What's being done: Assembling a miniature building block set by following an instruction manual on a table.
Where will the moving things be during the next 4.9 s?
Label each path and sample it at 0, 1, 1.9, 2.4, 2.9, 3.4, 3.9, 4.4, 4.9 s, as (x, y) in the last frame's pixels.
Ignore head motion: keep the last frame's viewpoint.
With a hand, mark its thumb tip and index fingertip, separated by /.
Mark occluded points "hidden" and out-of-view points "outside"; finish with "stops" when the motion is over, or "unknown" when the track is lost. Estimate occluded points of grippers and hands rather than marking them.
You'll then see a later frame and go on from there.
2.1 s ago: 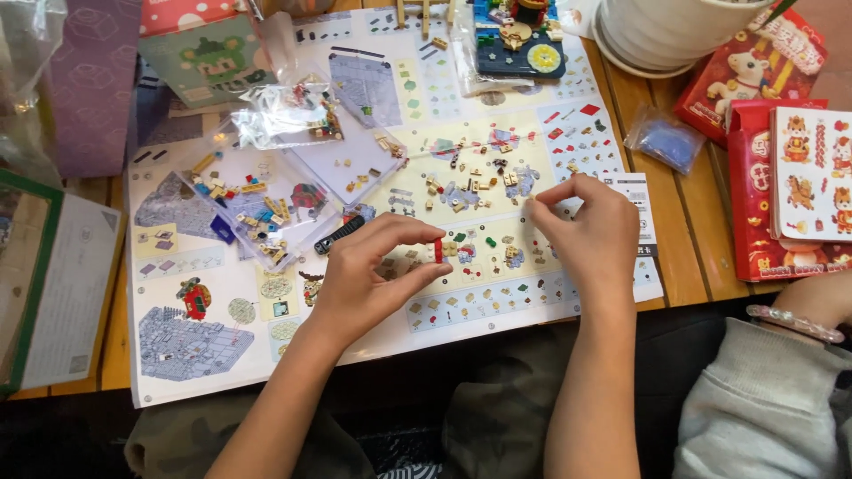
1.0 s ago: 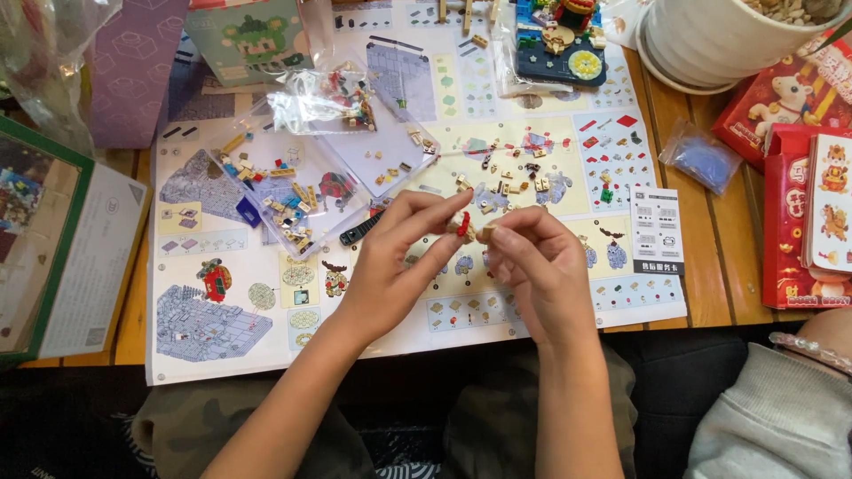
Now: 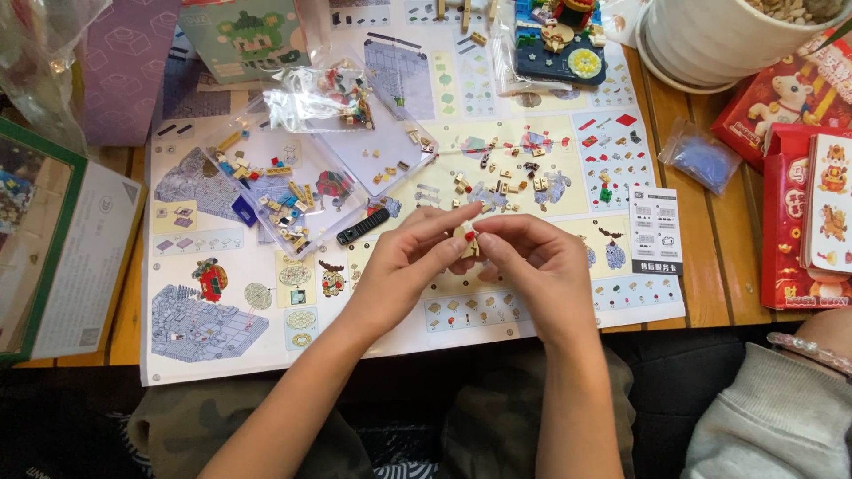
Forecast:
tan, white and red block assembly: (467, 239) (468, 236) (463, 231) (454, 234) (435, 241) (433, 243) (444, 242) (459, 230) (461, 230)
left hand: (460, 242)/(474, 206) (462, 238)/(470, 212) (467, 244)/(460, 217) (455, 247)/(445, 207) (433, 255)/(435, 202) (430, 251)/(436, 226) (433, 263)/(442, 221) (443, 239)/(450, 207) (451, 234)/(460, 210)
right hand: (479, 243)/(475, 228) (492, 222)/(502, 211) (480, 229)/(494, 222) (468, 242)/(467, 210) (449, 253)/(433, 223) (438, 255)/(404, 236) (467, 239)/(425, 262) (458, 246)/(480, 207) (457, 246)/(469, 218)

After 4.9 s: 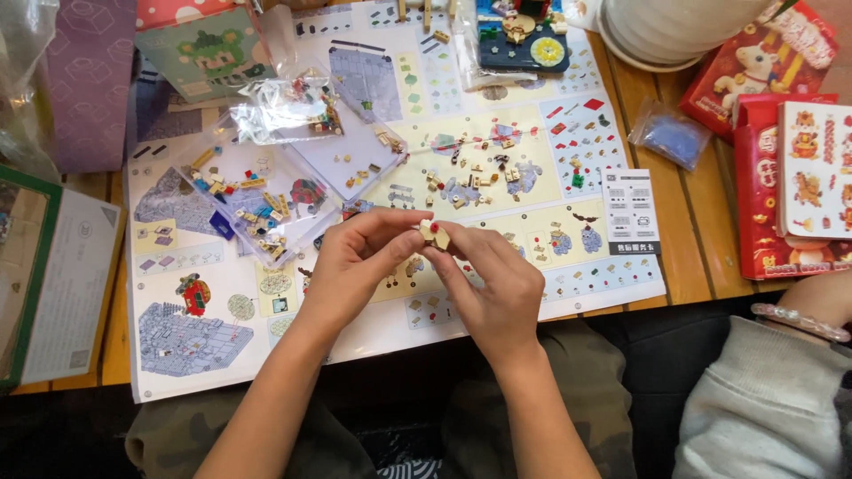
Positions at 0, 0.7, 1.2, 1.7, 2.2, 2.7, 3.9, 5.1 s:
tan, white and red block assembly: (433, 233) (416, 221) (419, 226) (426, 226) (421, 219) (420, 221) (432, 251) (384, 235)
small green brick: (576, 180) (569, 183) (564, 185) (467, 231) (564, 215) (517, 223) (455, 258) (401, 233)
left hand: (423, 238)/(431, 213) (427, 233)/(414, 208) (430, 245)/(420, 199) (432, 246)/(425, 197) (430, 243)/(419, 195) (426, 242)/(421, 205) (436, 256)/(435, 236) (387, 249)/(389, 221)
right hand: (429, 249)/(439, 221) (579, 180)/(595, 169) (558, 192)/(569, 178) (474, 236)/(480, 218) (570, 226)/(574, 212) (520, 228)/(520, 229) (463, 263)/(461, 251) (407, 241)/(409, 234)

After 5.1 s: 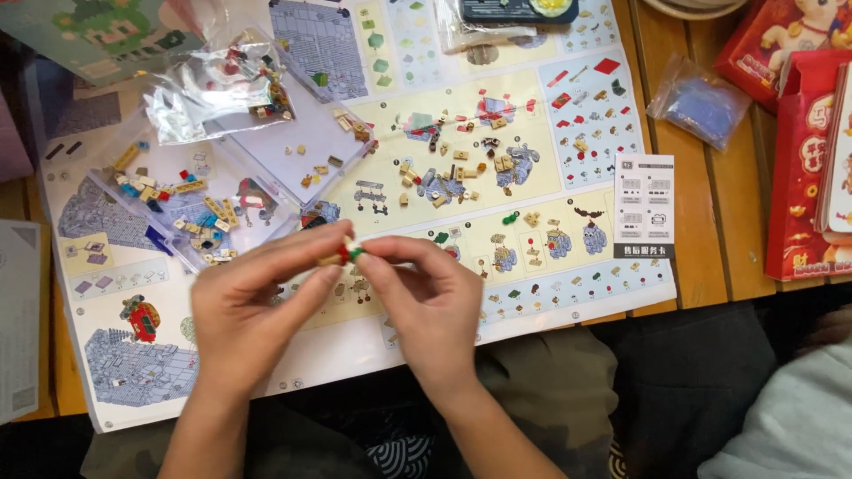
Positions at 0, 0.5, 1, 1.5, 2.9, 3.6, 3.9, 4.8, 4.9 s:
tan, white and red block assembly: (335, 255) (297, 262) (368, 258) (410, 254) (431, 265) (442, 251) (450, 256) (444, 253) (435, 249)
small green brick: (355, 253) (317, 258) (390, 260) (428, 247) (450, 269) (464, 259) (469, 255) (462, 252) (449, 245)
small green plate piece: (511, 218) (511, 218) (511, 218) (449, 248) hidden hidden hidden hidden hidden
left hand: (340, 271)/(339, 239) (302, 274)/(301, 244) (368, 274)/(368, 234) (412, 278)/(411, 237) (432, 290)/(418, 259) (439, 274)/(437, 235) (445, 283)/(439, 243) (431, 266)/(429, 232) (423, 258)/(423, 232)
right hand: (365, 259)/(367, 250) (326, 265)/(329, 253) (504, 239)/(508, 208) (461, 254)/(464, 241) (438, 278)/(452, 232) (459, 256)/(463, 245) (476, 251)/(478, 228) (452, 275)/(462, 226) (448, 279)/(466, 215)

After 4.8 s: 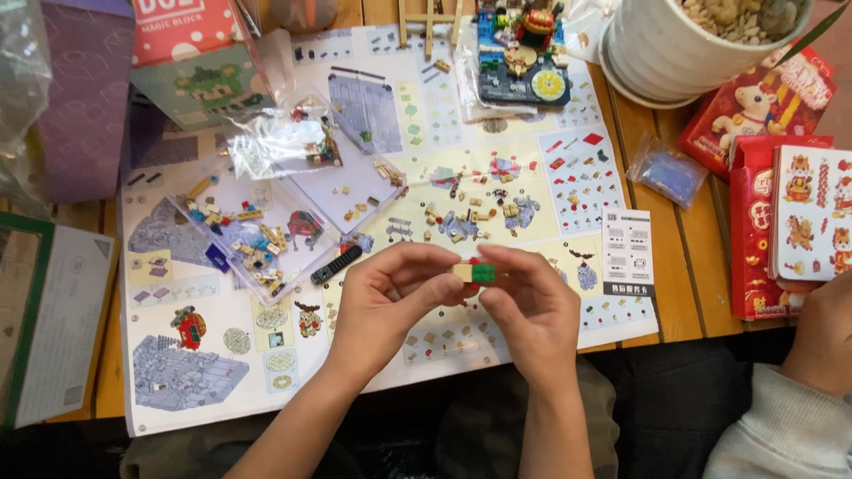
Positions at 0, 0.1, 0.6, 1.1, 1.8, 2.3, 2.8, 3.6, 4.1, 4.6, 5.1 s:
tan, white and red block assembly: (469, 273) (462, 270) (475, 280) (481, 287) (466, 282) (457, 273) (447, 254) (439, 198) (445, 228) (435, 256) (434, 253)
small green brick: (483, 273) (474, 267) (482, 271) (491, 277) (481, 277) (470, 263) (460, 250) (448, 193) (455, 220) (444, 246) (444, 245)
left hand: (459, 282)/(457, 256) (452, 276)/(451, 257) (461, 274)/(462, 270) (460, 305)/(472, 272) (444, 290)/(458, 269) (443, 273)/(450, 252) (436, 245)/(441, 231) (434, 204)/(443, 181) (446, 243)/(452, 216) (435, 264)/(435, 244) (425, 261)/(432, 244)
right hand: (475, 290)/(483, 252) (472, 293)/(488, 243) (464, 291)/(479, 261) (475, 301)/(492, 267) (446, 301)/(466, 259) (446, 282)/(455, 250) (432, 255)/(440, 232) (449, 221)/(450, 186) (455, 240)/(454, 214) (530, 260)/(527, 241) (545, 276)/(539, 251)

